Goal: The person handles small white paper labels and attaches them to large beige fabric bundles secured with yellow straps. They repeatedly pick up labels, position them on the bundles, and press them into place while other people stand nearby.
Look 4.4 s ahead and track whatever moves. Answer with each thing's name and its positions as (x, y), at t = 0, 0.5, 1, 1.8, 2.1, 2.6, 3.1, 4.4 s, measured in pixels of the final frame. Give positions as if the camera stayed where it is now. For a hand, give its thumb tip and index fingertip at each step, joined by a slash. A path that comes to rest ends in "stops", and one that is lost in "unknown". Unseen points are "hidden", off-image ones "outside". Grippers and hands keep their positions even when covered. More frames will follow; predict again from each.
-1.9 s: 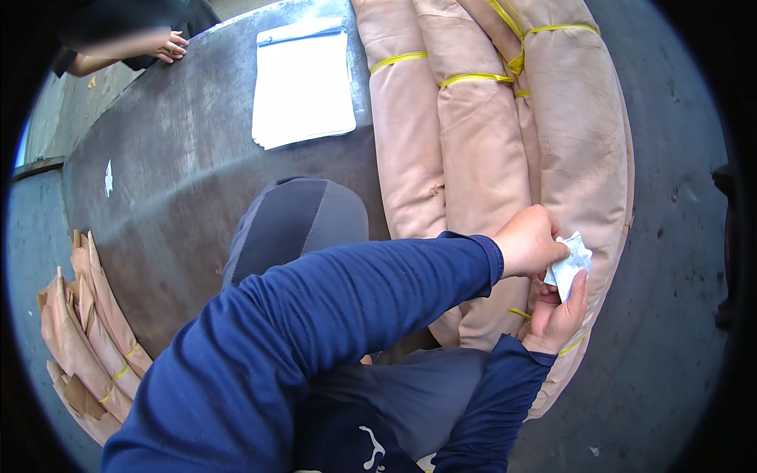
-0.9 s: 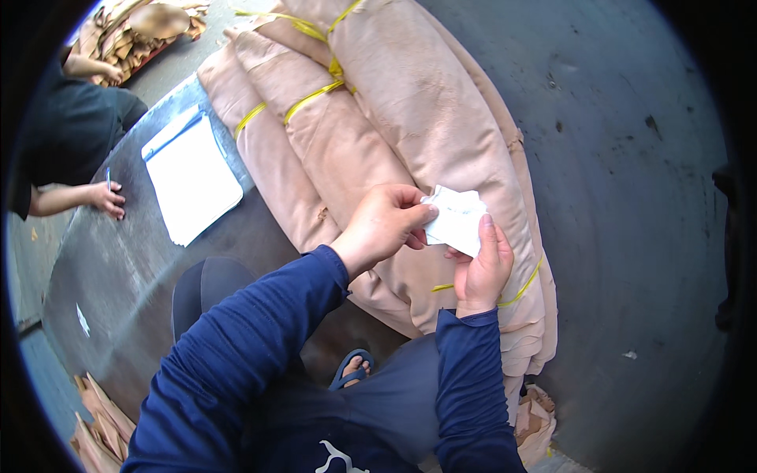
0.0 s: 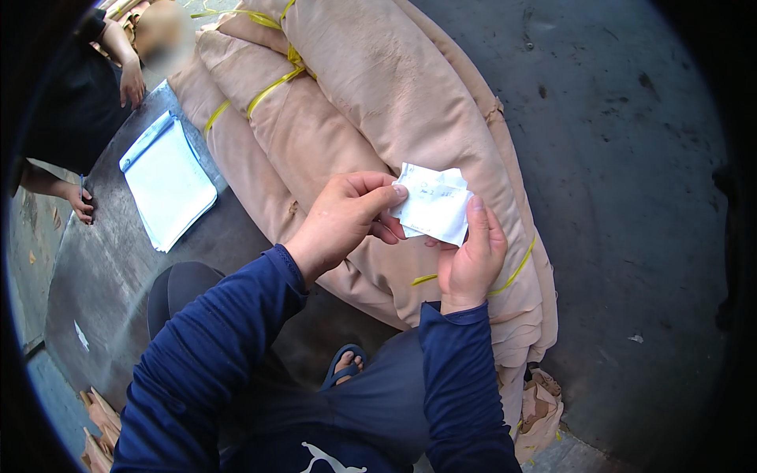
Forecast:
right hand: (484, 199)/(456, 196) (478, 200)/(452, 197) (476, 204)/(452, 194) (481, 204)/(457, 195) (480, 203)/(456, 194) (485, 201)/(469, 210) (477, 205)/(465, 208) (468, 205)/(450, 200)

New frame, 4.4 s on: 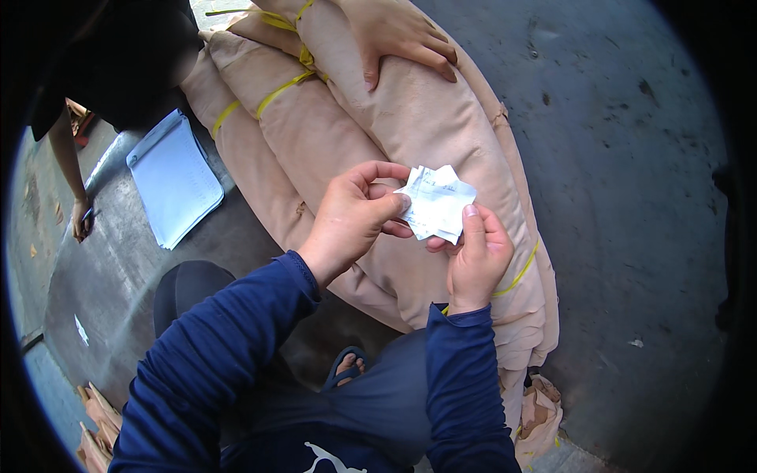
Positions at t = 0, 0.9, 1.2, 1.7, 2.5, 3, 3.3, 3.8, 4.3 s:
stack of small white paper labels: (436, 203) (442, 210) (443, 205) (439, 206) (456, 204) (447, 202) (491, 203) (470, 201) (469, 202)
single white paper label: hidden hidden hidden hidden (417, 222) (416, 222) (429, 197) (426, 224) (432, 219)
left hand: (406, 196)/(408, 177) (406, 204)/(411, 185) (405, 199)/(412, 183) (405, 200)/(410, 186) (409, 197)/(407, 195) (408, 194)/(406, 195) (406, 188)/(407, 192) (409, 203)/(412, 206) (415, 202)/(412, 205)
right hand: (475, 206)/(458, 201) (480, 212)/(461, 207) (481, 207)/(462, 201) (475, 207)/(460, 201) (522, 213)/(501, 213) (470, 204)/(460, 198) (508, 210)/(494, 205) (481, 206)/(463, 199) (469, 207)/(454, 202)

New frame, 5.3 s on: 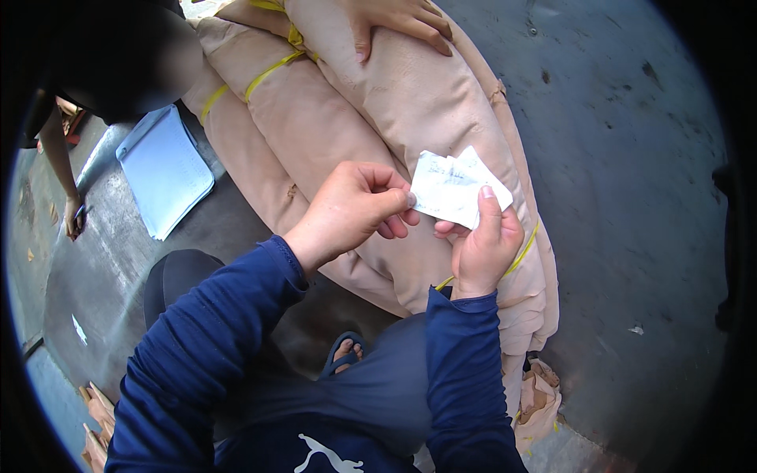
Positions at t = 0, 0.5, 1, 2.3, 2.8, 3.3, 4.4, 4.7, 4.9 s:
stack of small white paper labels: (485, 177) (486, 178) (475, 177) (486, 282) (520, 300) (509, 255) (499, 259) (504, 264) (507, 266)
single white paper label: (446, 190) (448, 190) (436, 191) (373, 106) (461, 147) (502, 231) (507, 232) (501, 231) (508, 228)
left hand: (412, 195)/(412, 202) (413, 196)/(414, 204) (410, 190)/(411, 193) (343, 110)/(341, 114) (426, 133)/(426, 142) (503, 212)/(499, 200) (470, 246)/(498, 240) (468, 270)/(497, 244) (472, 283)/(506, 248)
right hand: (492, 187)/(465, 180) (494, 189)/(468, 179) (480, 188)/(457, 179) (491, 261)/(485, 256) (510, 275)/(503, 276) (505, 250)/(505, 256) (498, 254)/(494, 259) (502, 258)/(496, 263) (504, 256)/(498, 260)

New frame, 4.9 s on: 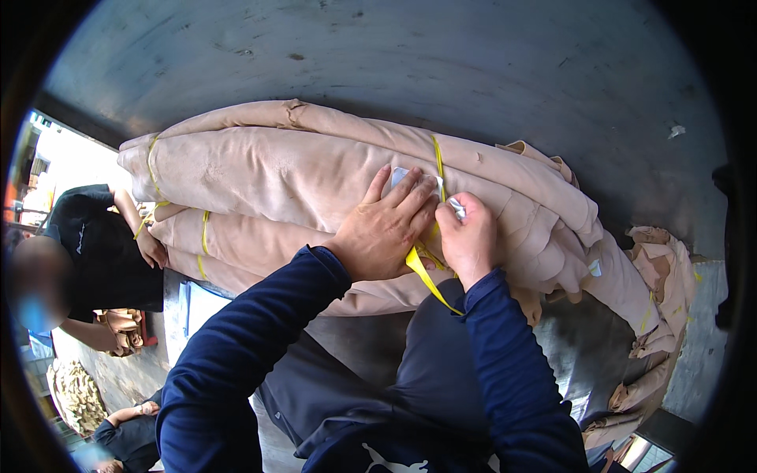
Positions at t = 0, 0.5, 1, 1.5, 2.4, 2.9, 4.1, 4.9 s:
stack of small white paper labels: (457, 209) (451, 208) (460, 216) (496, 210) (492, 189) (488, 191) (495, 188) (480, 191)
single white paper label: (416, 183) (423, 182) (424, 195) (459, 200) (457, 198) (457, 199) (455, 202) (447, 202)
left hand: (426, 257)/(432, 201) (415, 267)/(431, 212) (395, 255)/(419, 203) (398, 253)/(421, 205) (435, 232)/(419, 227) (432, 226)/(418, 228) (415, 197)/(413, 206) (414, 194)/(407, 202)
right hand: (442, 206)/(446, 211) (438, 206)/(444, 209) (441, 211)/(452, 223) (478, 207)/(481, 210) (466, 198)/(472, 185) (460, 201)/(475, 186) (475, 193)/(479, 192) (464, 194)/(471, 192)

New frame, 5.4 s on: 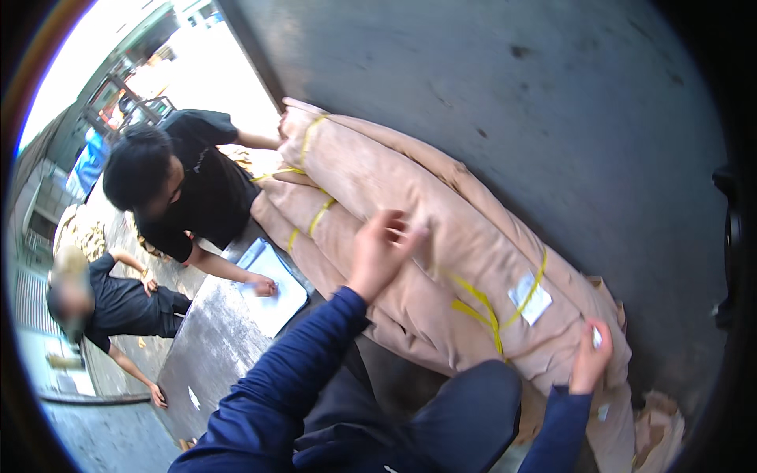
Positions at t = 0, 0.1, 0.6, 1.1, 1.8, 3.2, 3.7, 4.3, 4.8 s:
stack of small white paper labels: (597, 338) (602, 346) (596, 370) (589, 393) hidden outside outside (425, 391) (287, 301)
beige fabric bundle with yellow straps: (447, 225) (447, 225) (449, 202) (437, 213) (348, 380) (218, 401) stops
left hand: (414, 228)/(402, 222) (344, 188)/(337, 194) (339, 115)/(316, 117) (303, 129)/(298, 139) (212, 412)/(228, 429) outside outside (398, 376)/(397, 377) (267, 290)/(271, 292)
right hand: (583, 324)/(589, 319) (590, 338)/(606, 322) (597, 340)/(605, 325) (571, 399)/(588, 386) (630, 420)/(643, 394) outside (439, 454)/(412, 467) (432, 377)/(425, 364) (297, 297)/(306, 300)

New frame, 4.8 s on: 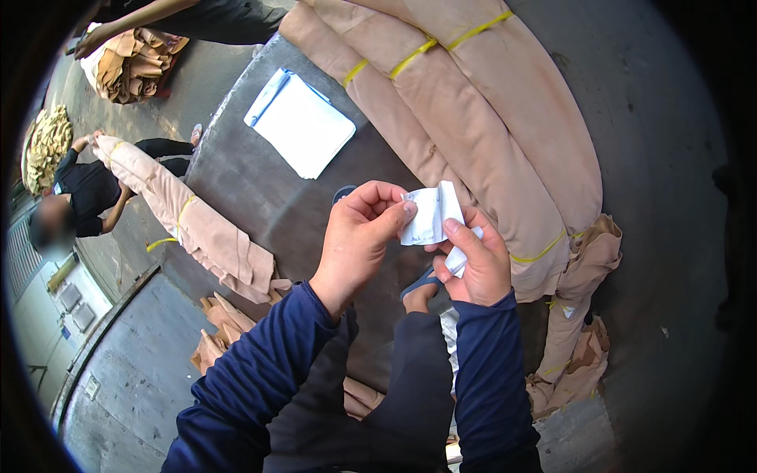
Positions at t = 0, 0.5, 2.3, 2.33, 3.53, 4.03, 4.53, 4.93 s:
stack of small white paper labels: (435, 219) (398, 189) (451, 202) (452, 204) (418, 192) (390, 187) (391, 278) (400, 300)
left hand: (409, 204)/(408, 201) (357, 176)/(358, 175) (415, 207)/(417, 202) (425, 211)/(424, 203) (412, 201)/(418, 201) (387, 197)/(392, 199) (390, 281)/(391, 283) (394, 310)/(396, 305)
right hand: (452, 219)/(449, 214) (420, 189)/(422, 190) (489, 168)/(454, 178) (485, 168)/(453, 177) (459, 181)/(462, 174) (551, 246)/(559, 255) (548, 244)/(542, 257) (540, 256)/(538, 256)

